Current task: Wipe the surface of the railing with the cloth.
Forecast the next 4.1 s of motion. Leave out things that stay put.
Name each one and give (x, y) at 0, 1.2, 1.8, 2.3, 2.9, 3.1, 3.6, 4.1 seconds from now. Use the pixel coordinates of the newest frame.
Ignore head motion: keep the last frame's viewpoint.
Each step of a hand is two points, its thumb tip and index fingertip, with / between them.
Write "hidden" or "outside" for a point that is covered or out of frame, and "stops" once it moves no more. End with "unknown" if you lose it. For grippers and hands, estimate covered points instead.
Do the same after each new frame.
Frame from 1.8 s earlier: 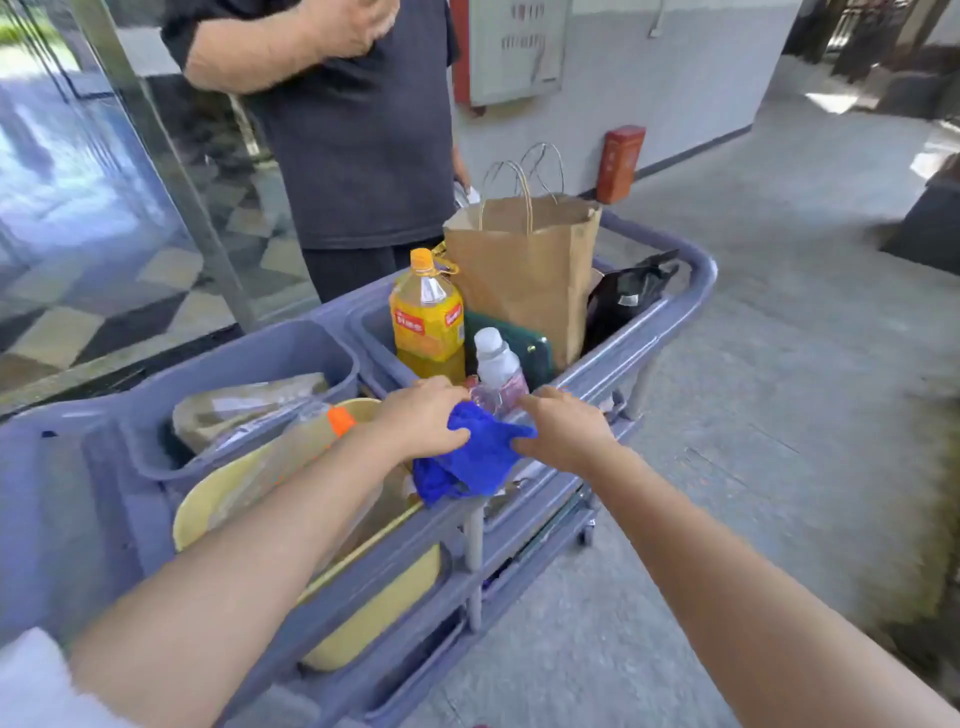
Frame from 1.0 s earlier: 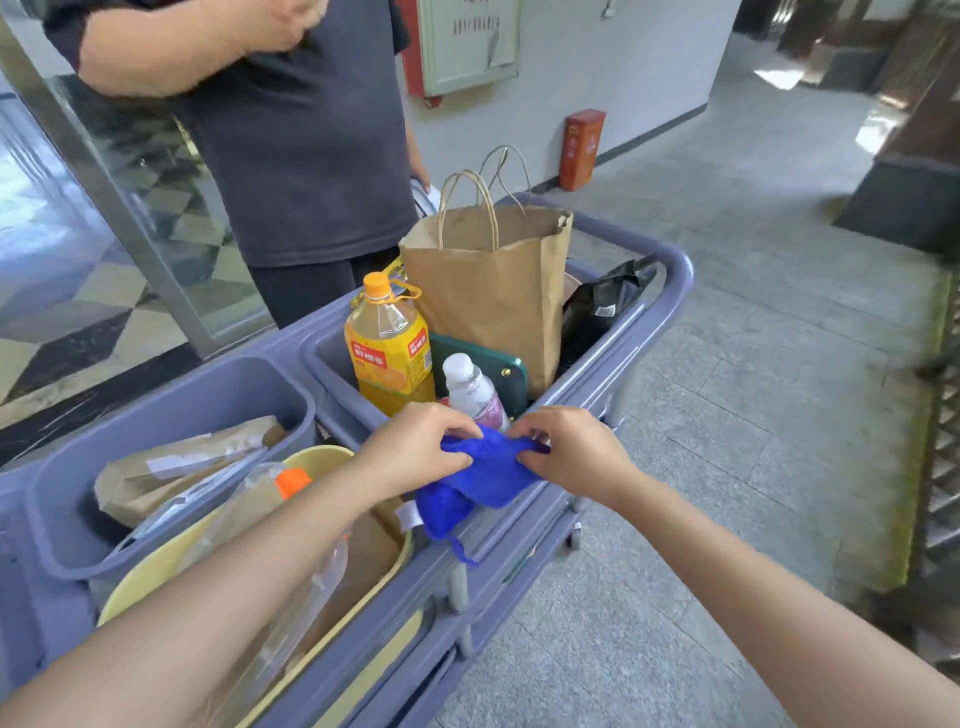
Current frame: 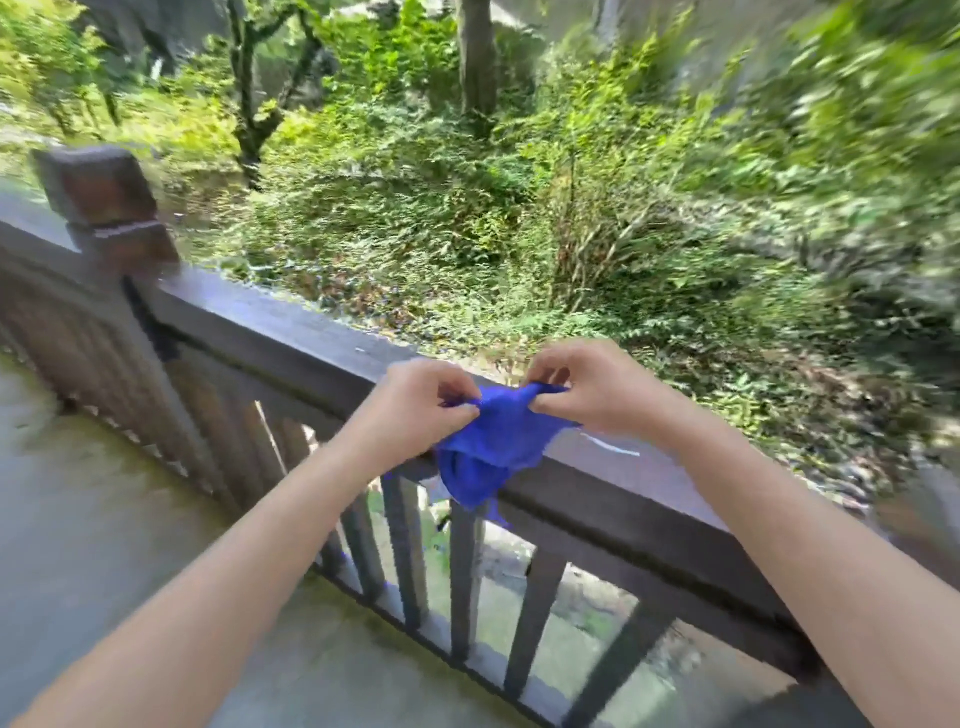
blue cloth: (497, 440) (780, 523) (698, 479) (661, 461) (485, 401) (433, 382) (294, 327) (255, 308)
left hand: (467, 410)/(478, 407) (789, 530)/(804, 485) (707, 473)/(711, 424) (707, 486)/(710, 451) (509, 415)/(517, 390) (442, 390)/(464, 370) (312, 322)/(316, 307) (253, 312)/(281, 305)
right hand: (535, 399)/(525, 393) (812, 531)/(844, 494) (729, 468)/(751, 431) (743, 489)/(768, 467) (551, 425)/(570, 406) (522, 413)/(546, 400) (384, 355)/(416, 346) (310, 330)/(341, 321)

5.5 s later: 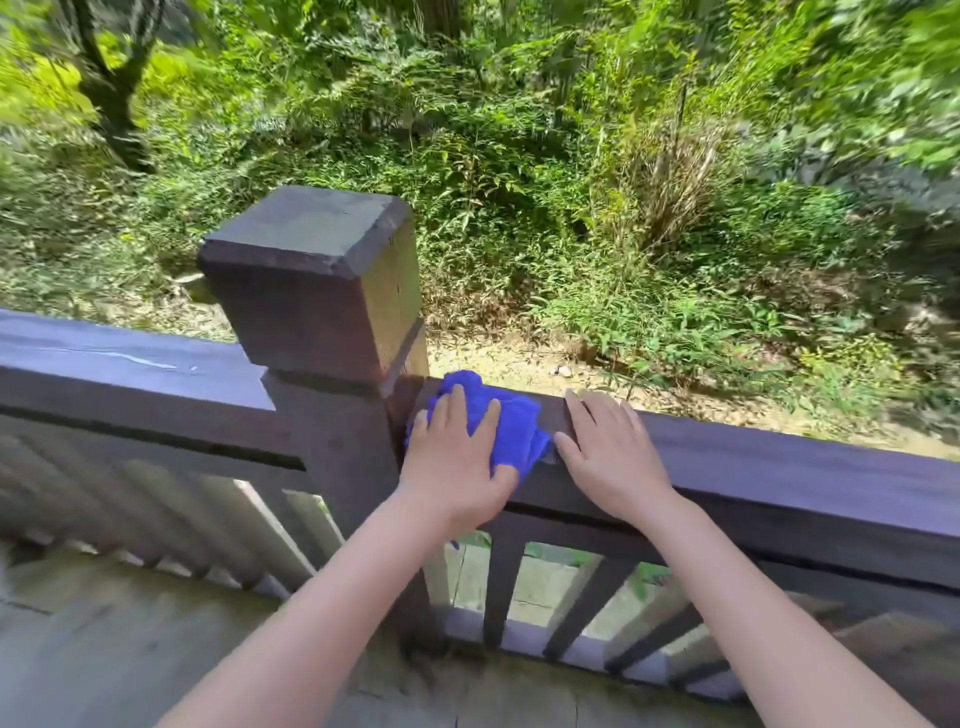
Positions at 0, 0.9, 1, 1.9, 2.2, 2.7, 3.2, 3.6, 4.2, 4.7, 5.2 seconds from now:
blue cloth: (480, 425) (441, 506) (416, 528) (484, 448) (479, 427) (548, 435) (671, 453) (727, 463) (559, 446) (439, 551) (80, 529)
left hand: (496, 456)/(491, 393) (437, 516)/(434, 451) (411, 534)/(403, 468) (469, 461)/(474, 395) (471, 429)/(475, 378) (547, 443)/(551, 384) (731, 481)/(714, 420) (756, 515)/(760, 448) (555, 484)/(565, 426) (425, 519)/(469, 480) (105, 488)/(151, 438)
right hand: (560, 429)/(570, 389) (480, 491)/(469, 479) (450, 501)/(432, 489) (523, 456)/(509, 428) (486, 413)/(488, 380) (557, 420)/(568, 377) (741, 461)/(719, 427) (813, 405)/(789, 375) (620, 481)/(638, 424) (491, 492)/(459, 451) (91, 530)/(86, 487)

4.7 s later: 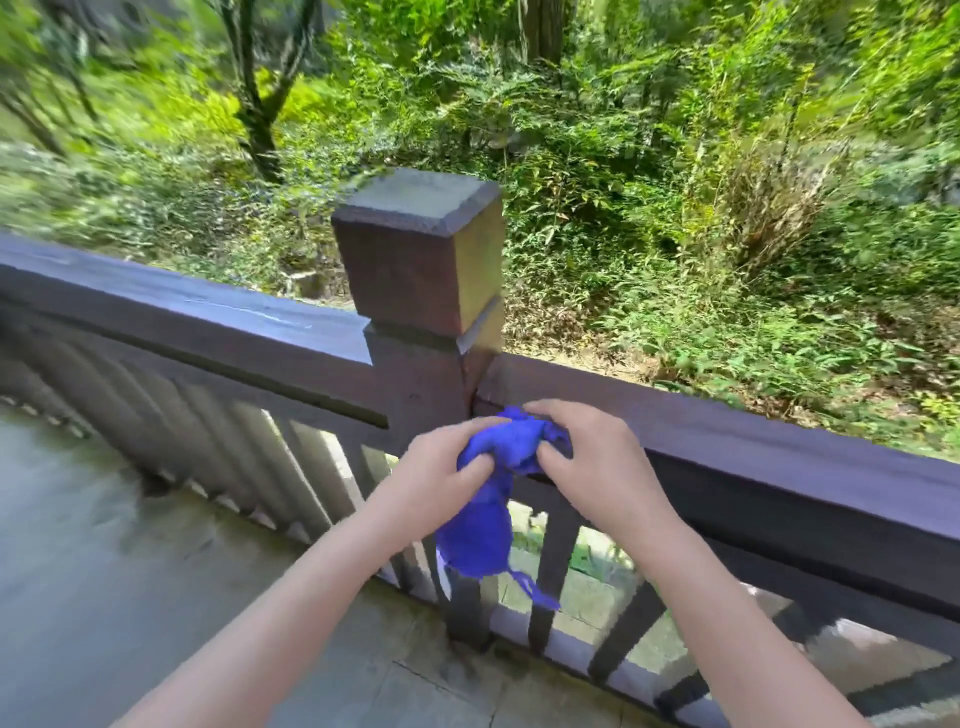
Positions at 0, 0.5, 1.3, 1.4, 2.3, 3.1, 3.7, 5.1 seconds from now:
blue cloth: (492, 488) (221, 422) (219, 332) (244, 327) (302, 324) (241, 312) (195, 304) outside
left hand: (483, 459)/(526, 429) (239, 398)/(274, 366) (212, 313)/(230, 307) (237, 299)/(253, 300) (281, 292)/(301, 260) (265, 319)/(296, 297) (210, 306)/(238, 289) outside/(20, 236)
right hand: (544, 443)/(519, 405) (232, 418)/(230, 389) (246, 301)/(248, 294) (271, 278)/(278, 269) (338, 324)/(347, 286) (291, 321)/(318, 298) (246, 308)/(287, 291) (48, 256)/(93, 251)

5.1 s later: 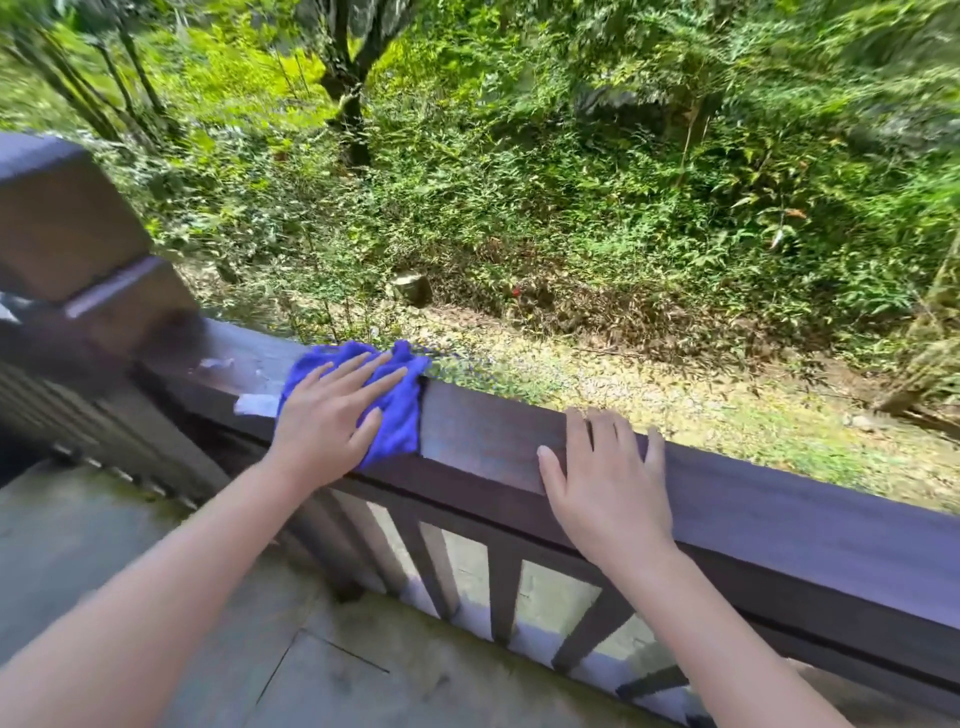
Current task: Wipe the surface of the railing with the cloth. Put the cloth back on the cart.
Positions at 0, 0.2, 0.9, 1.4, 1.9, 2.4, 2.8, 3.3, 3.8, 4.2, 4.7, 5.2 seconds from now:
blue cloth: (355, 401) (338, 397) (213, 360) (219, 360) (183, 362) (170, 367) (104, 429) (141, 466) outside hidden hidden hidden
left hand: (381, 407)/(400, 373) (377, 406)/(385, 373) (221, 367)/(256, 345) (228, 365)/(254, 336) (193, 400)/(214, 334) (145, 423)/(159, 375) (86, 429)/(120, 399) (132, 441)/(161, 427) (337, 711)/(407, 719) unknown
right hand: (546, 447)/(574, 411) (481, 430)/(524, 401) (337, 388)/(394, 375) (300, 379)/(359, 365) (175, 390)/(194, 333) (190, 383)/(199, 373) (122, 416)/(132, 401) (182, 447)/(194, 438) outside unknown

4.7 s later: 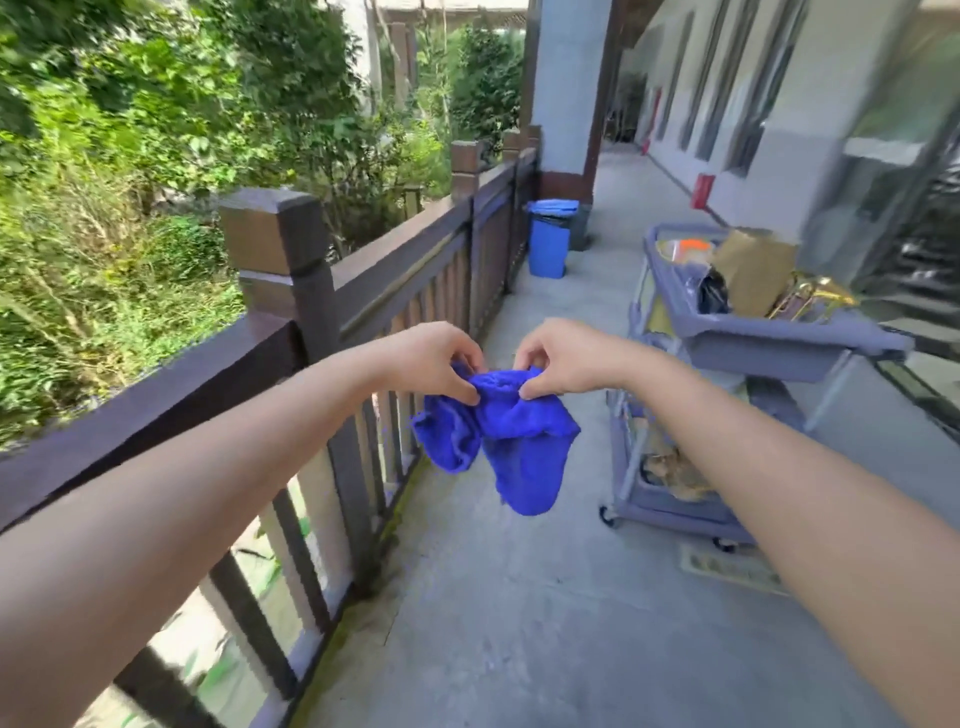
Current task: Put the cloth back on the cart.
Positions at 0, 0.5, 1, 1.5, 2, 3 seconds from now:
blue cloth: (499, 432) (559, 329) (605, 248) (616, 213) (638, 219) (681, 229)
left hand: (475, 398)/(480, 385) (546, 297)/(552, 295) (598, 228)/(601, 226) (612, 198)/(616, 198) (639, 204)/(643, 203) (688, 220)/(695, 221)
right hand: (522, 391)/(519, 382) (577, 300)/(577, 296) (620, 229)/(618, 229) (630, 201)/(631, 199) (654, 206)/(656, 204) (696, 222)/(700, 223)

